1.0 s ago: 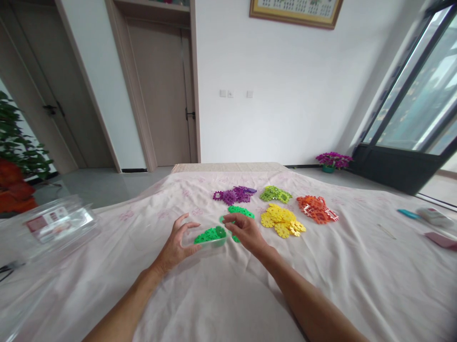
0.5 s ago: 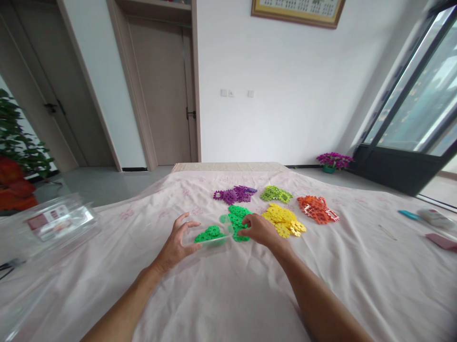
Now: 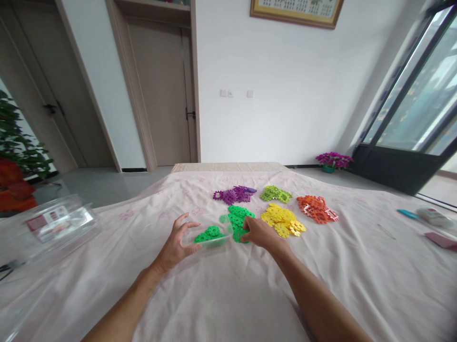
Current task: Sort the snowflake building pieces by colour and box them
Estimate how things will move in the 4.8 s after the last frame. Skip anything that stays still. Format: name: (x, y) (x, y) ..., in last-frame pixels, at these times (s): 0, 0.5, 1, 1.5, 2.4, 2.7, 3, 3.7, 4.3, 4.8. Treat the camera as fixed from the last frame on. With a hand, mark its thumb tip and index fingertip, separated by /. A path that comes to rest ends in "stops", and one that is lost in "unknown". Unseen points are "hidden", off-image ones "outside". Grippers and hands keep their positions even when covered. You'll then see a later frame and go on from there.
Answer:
small bunch of green snowflake pieces: (241, 235) (242, 215) hidden hidden hidden hidden hidden hidden hidden hidden
right hand: (243, 240)/(244, 230) (240, 218)/(240, 216) (233, 223)/(228, 220) (248, 221)/(249, 216) (249, 219)/(248, 218) (249, 220)/(248, 218) (253, 216)/(252, 219) (233, 223)/(227, 222) (249, 222)/(249, 218) (253, 216)/(255, 221)

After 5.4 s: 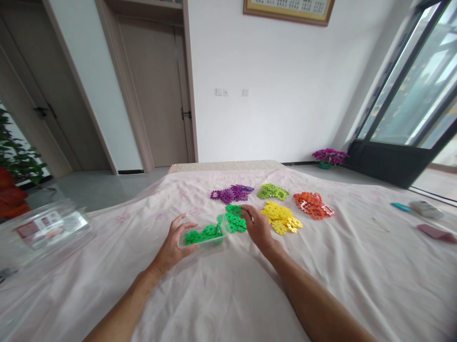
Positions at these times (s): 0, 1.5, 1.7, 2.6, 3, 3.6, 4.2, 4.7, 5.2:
right hand: (243, 211)/(238, 209) (248, 222)/(251, 220) (250, 216)/(250, 216) (236, 221)/(233, 215) (236, 226)/(233, 220) (244, 216)/(243, 220) (227, 226)/(219, 222) (240, 220)/(243, 222) (243, 227)/(245, 223)

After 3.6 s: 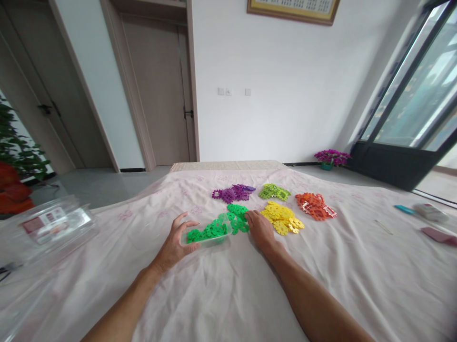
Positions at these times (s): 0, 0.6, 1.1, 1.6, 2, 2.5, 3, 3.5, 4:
small bunch of green snowflake pieces: hidden hidden (235, 229) (235, 229) (233, 228) (232, 228) (230, 219) hidden hidden
right hand: (246, 215)/(245, 220) (229, 225)/(221, 221) (242, 220)/(245, 222) (245, 227)/(246, 222) (235, 229)/(234, 227) (235, 231)/(236, 225) (234, 221)/(232, 222) (234, 223)/(229, 212) (224, 226)/(224, 224)

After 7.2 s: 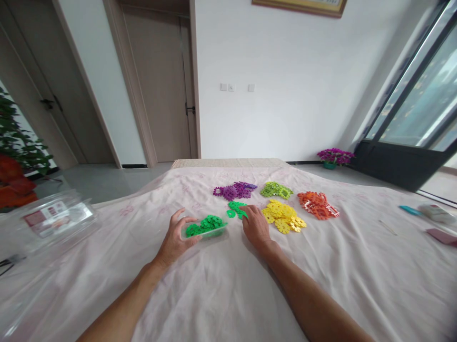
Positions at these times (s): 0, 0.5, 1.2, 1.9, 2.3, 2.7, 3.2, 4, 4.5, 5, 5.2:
left hand: (199, 235)/(195, 221) (199, 235)/(195, 222) (199, 235)/(195, 222) (199, 233)/(195, 220) (200, 232)/(194, 217) (199, 233)/(182, 207) (195, 238)/(178, 211) (194, 239)/(178, 211) (197, 236)/(177, 210) (198, 231)/(181, 205) (199, 230)/(186, 205)
right hand: (243, 216)/(238, 209) (240, 221)/(240, 220) (240, 216)/(235, 211) (235, 215)/(240, 201) (232, 217)/(229, 207) (238, 222)/(243, 205) (243, 223)/(244, 218) (234, 212)/(238, 210) (235, 212)/(237, 208) (236, 210)/(235, 209) (240, 207)/(239, 205)

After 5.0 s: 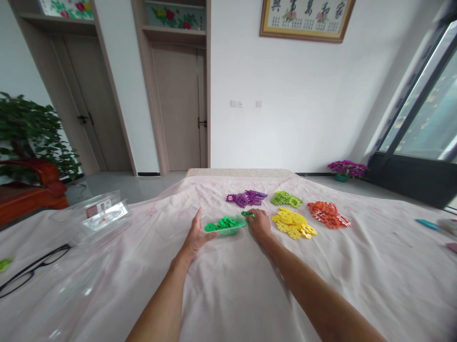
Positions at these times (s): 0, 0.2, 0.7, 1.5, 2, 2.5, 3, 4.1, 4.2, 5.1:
small bunch of green snowflake pieces: (247, 214) (249, 214) (238, 221) (243, 209) (249, 219) (249, 218) hidden hidden hidden hidden
right hand: (249, 215)/(247, 215) (252, 212)/(251, 211) (239, 220)/(239, 220) (246, 208)/(243, 210) (247, 215)/(243, 213) (249, 221)/(251, 218) (243, 218)/(243, 219) (236, 216)/(232, 214) (234, 218)/(231, 215) (231, 223)/(223, 214)

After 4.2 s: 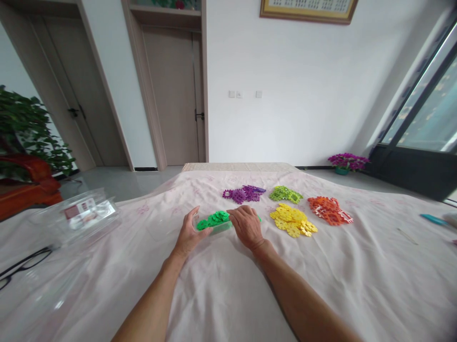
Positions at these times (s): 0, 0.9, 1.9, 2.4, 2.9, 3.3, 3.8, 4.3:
green snowflake piece: hidden (255, 219) (255, 217) (252, 207) hidden hidden hidden hidden
right hand: (230, 216)/(227, 213) (225, 223)/(218, 213) (254, 218)/(257, 217) (251, 210)/(251, 209) (249, 213)/(243, 208) (247, 222)/(250, 222) (252, 215)/(252, 209) (246, 216)/(248, 212)

